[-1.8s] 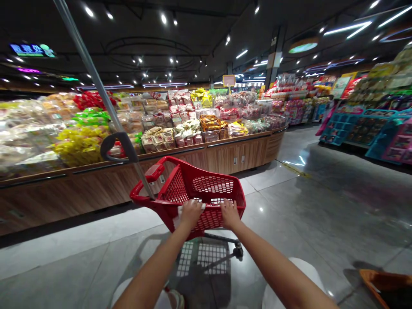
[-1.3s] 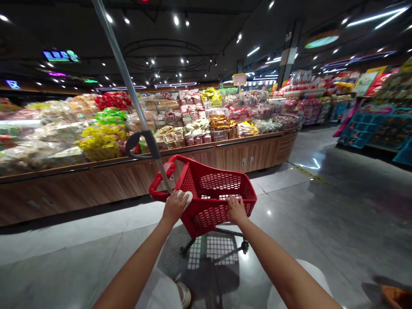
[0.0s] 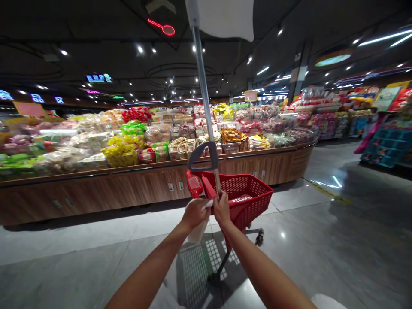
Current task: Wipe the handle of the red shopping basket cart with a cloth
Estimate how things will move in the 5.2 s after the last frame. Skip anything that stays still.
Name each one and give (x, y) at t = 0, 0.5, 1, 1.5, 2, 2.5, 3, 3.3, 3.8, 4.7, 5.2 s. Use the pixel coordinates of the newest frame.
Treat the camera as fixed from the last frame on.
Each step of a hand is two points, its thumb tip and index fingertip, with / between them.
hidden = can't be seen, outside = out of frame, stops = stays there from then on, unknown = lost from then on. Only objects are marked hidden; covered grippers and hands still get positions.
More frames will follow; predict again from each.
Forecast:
small red shopping cart with flag pole: (233, 199) (237, 194) (246, 194) (249, 196) (251, 199) (258, 196) (251, 200) (246, 198) (243, 199) (233, 207) (232, 209)
white cloth: (198, 223) (219, 195) (225, 195) (227, 198) (219, 202) (249, 224) (242, 212) (255, 220) (244, 218) (242, 222) (223, 230)
left hand: (206, 206)/(211, 202) (219, 189)/(223, 187) (235, 187)/(232, 188) (239, 188)/(237, 188) (229, 188)/(226, 191) (257, 210)/(258, 208) (242, 199)/(243, 201) (259, 206)/(263, 207) (251, 201)/(251, 207) (247, 214)/(249, 210) (231, 222)/(232, 217)
right hand: (216, 197)/(218, 191) (238, 203)/(239, 188) (250, 202)/(250, 202) (260, 204)/(259, 204) (268, 206)/(265, 205) (272, 203)/(264, 198) (271, 204)/(270, 210) (261, 213)/(261, 214) (272, 209)/(271, 215) (267, 213)/(263, 208) (253, 227)/(249, 213)

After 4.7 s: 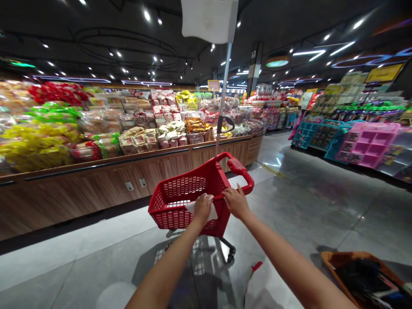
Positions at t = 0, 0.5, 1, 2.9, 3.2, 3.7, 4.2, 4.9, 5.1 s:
small red shopping cart with flag pole: (196, 197) (196, 200) (199, 201) (196, 213) (189, 212) (181, 216) (181, 217) (188, 209) (189, 213)
white cloth: (205, 209) (187, 222) (177, 238) (180, 252) (186, 263) (182, 269) (178, 279) (190, 242) (168, 221)
left hand: (210, 201)/(212, 197) (196, 212)/(196, 207) (182, 227)/(183, 222) (181, 255)/(183, 248) (186, 258)/(187, 251) (183, 266)/(185, 257) (184, 276)/(192, 266) (195, 244)/(199, 240) (176, 223)/(180, 219)
right hand: (226, 197)/(223, 193) (215, 212)/(212, 200) (218, 216)/(212, 201) (210, 256)/(204, 247) (174, 249)/(176, 251) (206, 257)/(197, 246) (217, 258)/(210, 252) (201, 260)/(198, 251) (207, 253)/(205, 256)

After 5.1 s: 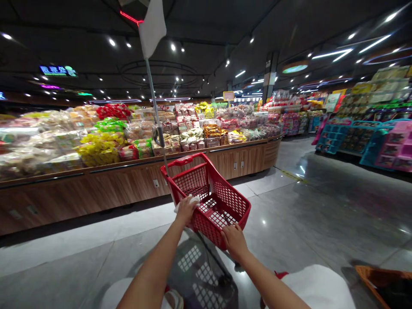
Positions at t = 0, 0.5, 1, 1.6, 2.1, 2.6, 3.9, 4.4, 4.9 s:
small red shopping cart with flag pole: (207, 197) (210, 199) (210, 201) (214, 203) (216, 200) (221, 200) (225, 196) (221, 192) (219, 192)
white cloth: (191, 203) (203, 204) (217, 212) (193, 206) (167, 199) (178, 198) (201, 197) (203, 191) (197, 192)
left hand: (197, 204)/(200, 203) (201, 210)/(205, 209) (221, 218)/(227, 215) (195, 205)/(200, 199) (163, 207)/(172, 204) (186, 196)/(192, 193) (207, 181)/(208, 179) (207, 177)/(206, 177) (199, 179)/(199, 178)
right hand: (223, 230)/(221, 234) (238, 231)/(236, 236) (231, 229)/(229, 216) (240, 219)/(237, 205) (232, 216)/(228, 201) (191, 200)/(189, 191) (225, 197)/(228, 201) (226, 191)/(229, 195) (225, 192)/(229, 196)

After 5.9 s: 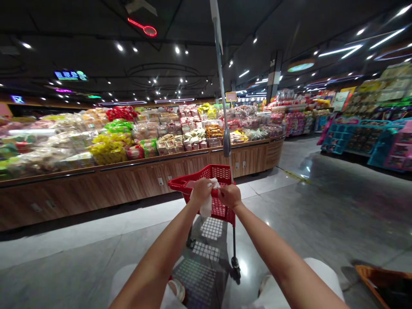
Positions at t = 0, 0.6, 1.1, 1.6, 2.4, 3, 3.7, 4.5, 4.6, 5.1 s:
small red shopping cart with flag pole: (210, 191) (207, 192) (208, 192) (205, 193) (206, 201) (207, 198) (209, 201) stops
white cloth: (207, 197) (194, 205) (194, 209) (201, 204) (205, 217) (206, 215) (197, 217) (206, 218) (225, 216) (195, 223)
left hand: (211, 184)/(211, 182) (194, 186)/(193, 188) (199, 194)/(200, 194) (194, 194)/(198, 193) (214, 206)/(212, 204) (208, 204)/(209, 199) (202, 209)/(200, 206) (215, 209)/(213, 204) (229, 205)/(228, 197) (204, 213)/(203, 208)
right hand: (219, 191)/(221, 194) (230, 186)/(226, 186) (216, 187)/(214, 188) (209, 199)/(214, 203) (241, 198)/(243, 206) (247, 188)/(250, 195) (229, 197)/(233, 201) (234, 193)/(237, 198) (232, 194)/(235, 199) (236, 192)/(239, 199)

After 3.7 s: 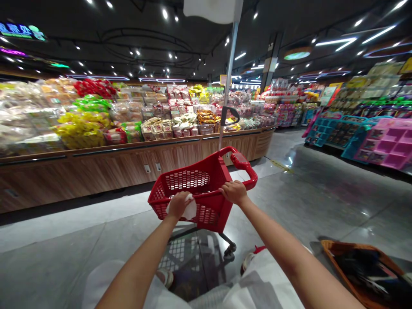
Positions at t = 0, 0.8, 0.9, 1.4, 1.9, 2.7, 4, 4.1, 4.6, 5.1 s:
small red shopping cart with flag pole: (200, 192) (200, 191) (200, 190) (202, 191) (202, 191) (206, 188) (218, 181) (219, 181) stops
white cloth: (187, 208) (196, 209) (215, 206) (184, 214) (186, 217) (179, 219) (200, 219) (198, 220) (209, 221) (207, 223)
left hand: (191, 199)/(189, 197) (205, 200)/(204, 194) (220, 196)/(219, 188) (194, 204)/(193, 198) (192, 205)/(193, 199) (182, 210)/(185, 202) (206, 217)/(208, 208) (202, 213)/(206, 209) (216, 216)/(219, 211) (214, 218)/(217, 213)
right hand: (220, 188)/(224, 192) (226, 184)/(228, 189) (224, 185)/(226, 189) (227, 183)/(230, 189) (229, 181)/(232, 186) (235, 175)/(234, 177) (209, 216)/(208, 214) (216, 218)/(214, 215) (225, 224)/(220, 214) (221, 225)/(217, 217)

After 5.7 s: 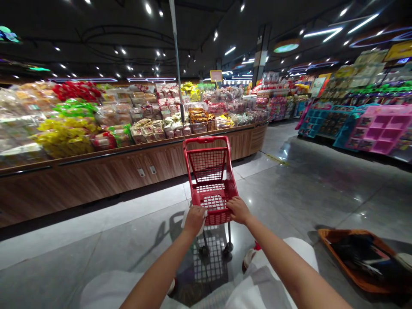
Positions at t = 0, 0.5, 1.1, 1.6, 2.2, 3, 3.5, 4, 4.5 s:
small red shopping cart with flag pole: (210, 180) (193, 182) (173, 190) (177, 188) (181, 189) (187, 187) stops
white cloth: (196, 221) (198, 229) (168, 218) (170, 216) (172, 221) (195, 204) (200, 210) (193, 209) (171, 204)
left hand: (203, 213)/(207, 211) (204, 223)/(209, 217) (173, 210)/(177, 206) (174, 208)/(178, 204) (177, 213)/(183, 210) (195, 188)/(197, 186) (209, 211)/(208, 203) (201, 208)/(199, 201) (176, 197)/(175, 194)
right hand: (230, 212)/(227, 209) (217, 223)/(209, 214) (212, 220)/(207, 213) (210, 217)/(206, 211) (215, 223)/(212, 222) (212, 220)/(207, 202) (213, 221)/(209, 204) (212, 222)/(209, 203) (217, 218)/(212, 202)

